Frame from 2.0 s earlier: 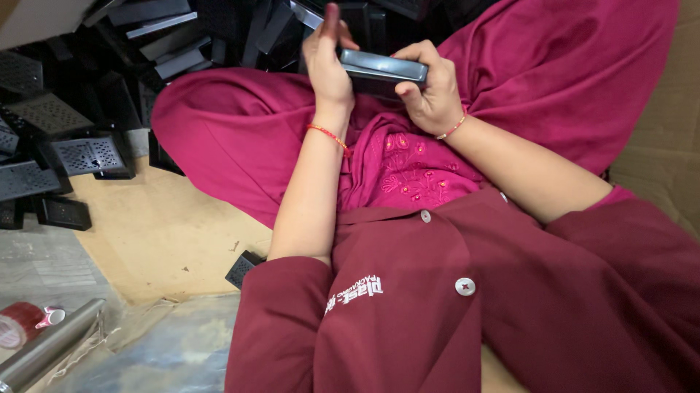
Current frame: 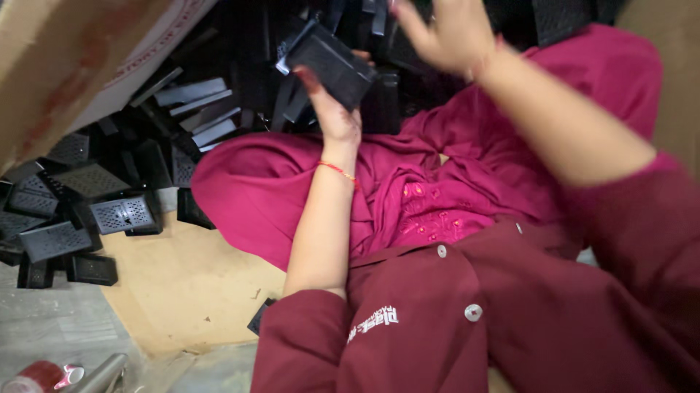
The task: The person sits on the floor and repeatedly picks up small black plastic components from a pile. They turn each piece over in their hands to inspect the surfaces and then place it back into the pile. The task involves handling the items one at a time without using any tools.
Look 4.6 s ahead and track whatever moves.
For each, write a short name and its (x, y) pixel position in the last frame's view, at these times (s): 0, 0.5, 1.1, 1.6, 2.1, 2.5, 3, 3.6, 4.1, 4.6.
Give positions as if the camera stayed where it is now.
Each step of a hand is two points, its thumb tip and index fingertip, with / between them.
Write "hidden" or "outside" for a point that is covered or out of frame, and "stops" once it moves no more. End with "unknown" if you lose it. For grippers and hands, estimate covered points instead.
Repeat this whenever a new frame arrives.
black plastic case half: (330, 68) (369, 64) (398, 62) (404, 70) (402, 68) (401, 72) (403, 67) (401, 68) stops
left hand: (304, 71)/(354, 53) (327, 59)/(350, 22) (402, 73)/(379, 24) (416, 94)/(393, 27) (411, 95)/(394, 27) (413, 100)/(394, 36) (415, 100)/(394, 30) (412, 99)/(395, 35) (411, 103)/(394, 39) (409, 102)/(389, 42)

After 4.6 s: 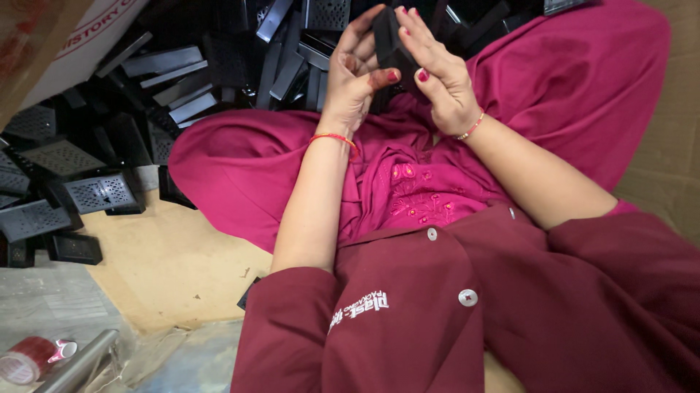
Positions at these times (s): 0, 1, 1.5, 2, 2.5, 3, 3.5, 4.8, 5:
black plastic case half: (388, 44) (386, 42) (383, 52) (393, 58) (390, 53) (386, 62) (374, 55) (388, 64) (392, 62)
left hand: (398, 77)/(378, 9) (397, 75)/(378, 8) (392, 79)/(365, 21) (383, 72)/(372, 11) (389, 70)/(376, 11) (368, 61)/(366, 11) (345, 45)/(364, 12) (396, 99)/(384, 19) (397, 97)/(383, 24)
right hand: (418, 74)/(401, 32) (414, 65)/(401, 26) (409, 68)/(389, 34) (411, 56)/(395, 15) (406, 64)/(392, 24) (390, 114)/(389, 31) (416, 92)/(411, 63) (411, 93)/(396, 56) (414, 93)/(403, 58)

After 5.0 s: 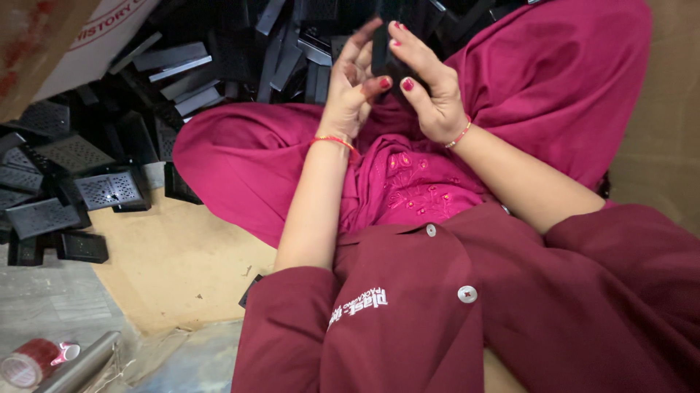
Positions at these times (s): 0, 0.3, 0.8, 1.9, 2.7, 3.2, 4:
black plastic case half: (384, 52) (383, 58) (378, 64) (380, 74) stops
left hand: (390, 87)/(375, 20) (387, 86)/(377, 30) (386, 93)/(368, 38) (378, 84)/(368, 25) (372, 86)/(364, 29) stops
right hand: (406, 81)/(393, 47) (405, 79)/(393, 50) (404, 84)/(389, 56) (401, 75)/(378, 49) (395, 73)/(369, 49) (394, 74)/(365, 55) (394, 70)/(366, 54)

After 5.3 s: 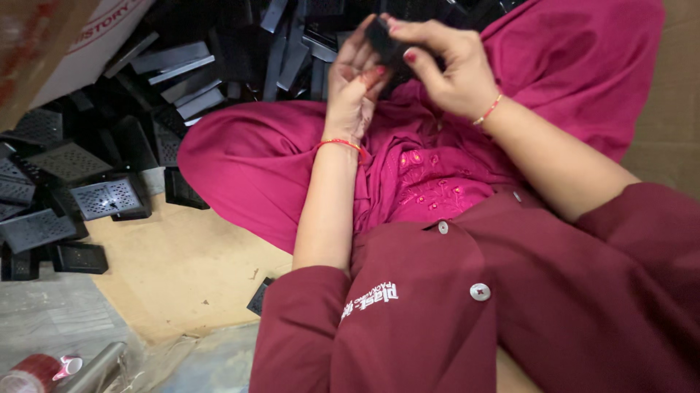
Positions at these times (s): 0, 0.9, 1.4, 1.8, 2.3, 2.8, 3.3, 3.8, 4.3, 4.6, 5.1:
black plastic case half: (389, 46) (391, 62) (393, 66) (378, 67) (374, 77) (390, 71) (403, 67) (409, 71) (399, 78) (398, 76) (401, 87)
perforated black plastic case half: hidden hidden hidden (420, 46) (399, 69) (418, 64) (436, 69) hidden hidden hidden hidden
left hand: (381, 72)/(369, 20) (395, 85)/(372, 30) (370, 54)/(367, 8) (337, 40)/(365, 1) (343, 36)/(376, 3) (356, 41)/outside (406, 78)/(381, 11) (412, 92)/(395, 33) (400, 99)/(383, 48) (399, 100)/(380, 46) (397, 96)/(382, 54)
right hand: (411, 53)/(398, 37) (410, 64)/(394, 49) (412, 74)/(395, 28) (439, 60)/(429, 17) (410, 112)/(409, 82) (413, 96)/(414, 45) (444, 92)/(438, 50) (434, 90)/(424, 51) (423, 92)/(407, 61) (426, 90)/(411, 59) (426, 91)/(404, 69)

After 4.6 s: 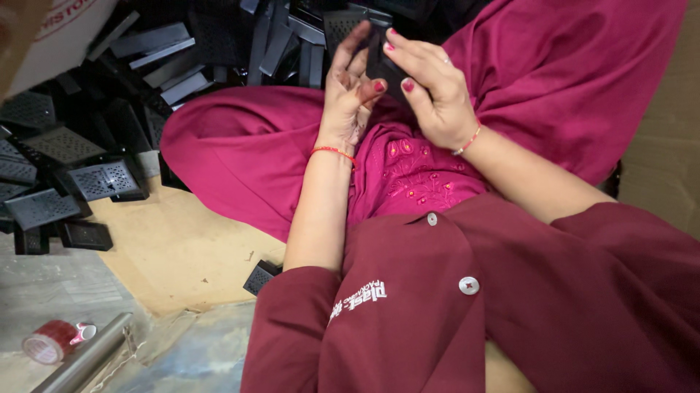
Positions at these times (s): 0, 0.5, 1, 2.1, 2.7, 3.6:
black plastic case half: (383, 63) (387, 75) (389, 81) (385, 63) stops
left hand: (384, 88)/(367, 29) (384, 84)/(371, 37) (383, 82)/(372, 43) (389, 84)/(373, 43) (391, 83)/(373, 44) (333, 45)/(360, 18)
right hand: (409, 79)/(393, 46) (411, 80)/(385, 57) (414, 84)/(385, 59) (402, 66)/(396, 53) (402, 63)/(398, 53) (405, 69)/(395, 27)

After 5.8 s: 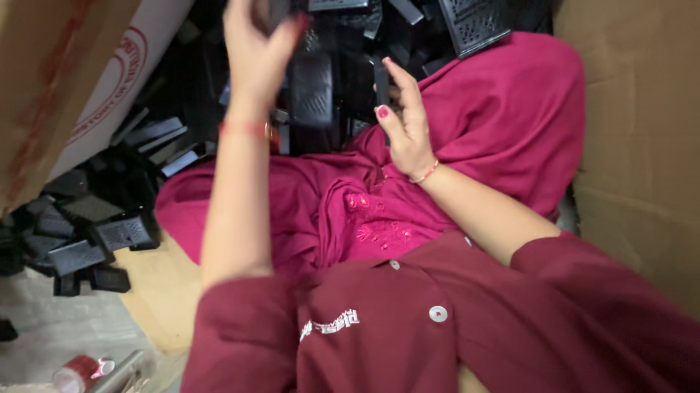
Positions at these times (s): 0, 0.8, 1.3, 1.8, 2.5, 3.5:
black plastic case half: (382, 93) (353, 160) (346, 180) (344, 172) (328, 149) hidden
perforated black plastic case half: (278, 13) (330, 165) (333, 173) (332, 168) hidden hidden
left hand: (299, 46)/outside (307, 184)/(314, 114) (349, 216)/(332, 139) (340, 180)/(332, 136) (289, 154)/(305, 122) (28, 97)/outside
right hand: (381, 110)/(390, 63) (370, 197)/(357, 160) (365, 214)/(339, 191) (356, 190)/(335, 165) (350, 181)/(341, 158) (351, 165)/(341, 156)

